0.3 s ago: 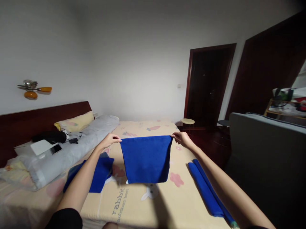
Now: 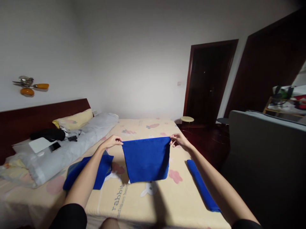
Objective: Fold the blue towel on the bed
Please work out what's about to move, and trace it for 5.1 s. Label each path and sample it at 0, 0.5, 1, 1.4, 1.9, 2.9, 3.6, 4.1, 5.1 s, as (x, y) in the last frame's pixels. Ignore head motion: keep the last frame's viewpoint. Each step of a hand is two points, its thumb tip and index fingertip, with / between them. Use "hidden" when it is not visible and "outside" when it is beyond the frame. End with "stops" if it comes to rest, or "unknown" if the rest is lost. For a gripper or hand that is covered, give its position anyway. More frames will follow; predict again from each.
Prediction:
blue towel: (147, 159) (146, 153) (149, 140) (152, 175) (153, 189) (153, 190) (153, 191) (153, 189) (153, 182)
left hand: (123, 145)/(122, 144) (127, 136)/(127, 138) (131, 133)/(130, 132) (132, 188)/(132, 189) (127, 215)/(131, 217) (143, 211)/(144, 198) (136, 215)/(141, 202) (146, 205)/(148, 193) (140, 183)/(142, 175)
right hand: (168, 136)/(170, 141) (165, 135)/(165, 138) (168, 132)/(167, 133) (176, 188)/(176, 194) (180, 214)/(182, 222) (166, 217)/(166, 202) (172, 223)/(171, 207) (164, 207)/(162, 195) (155, 183)/(156, 174)

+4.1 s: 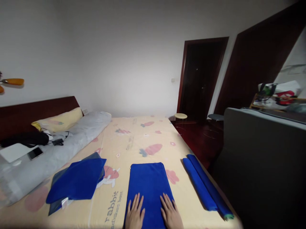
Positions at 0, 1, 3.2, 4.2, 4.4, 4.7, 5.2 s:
blue towel: (150, 191) (149, 183) (150, 187) stops
left hand: (143, 209)/(144, 197) (136, 186)/(138, 177) unknown
right hand: (161, 209)/(159, 197) (152, 185)/(152, 175) (175, 202)/(174, 205) (172, 208)/(171, 202) (163, 210)/(158, 206) (165, 210)/(162, 207) (175, 214)/(169, 207)

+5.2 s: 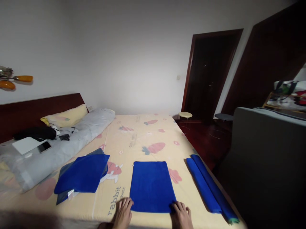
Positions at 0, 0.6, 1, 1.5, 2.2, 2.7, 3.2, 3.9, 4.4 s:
blue towel: (152, 186) (152, 190) (152, 188) (152, 189) (152, 191) (151, 188) (151, 189) (151, 192) (151, 193)
left hand: (127, 212)/(134, 206) (126, 206)/(129, 201) (146, 208)/(149, 201) (129, 216)/(135, 205) (129, 203)/(133, 195) (140, 210)/(144, 199) (129, 205)/(135, 199) (147, 206)/(151, 197) (131, 208)/(136, 197)
right hand: (177, 213)/(171, 206) (179, 206)/(176, 200) (159, 208)/(156, 206) (178, 215)/(173, 205) (176, 204)/(173, 197) (164, 209)/(159, 199) (171, 204)/(168, 198) (157, 206)/(152, 197) (172, 205)/(168, 195)

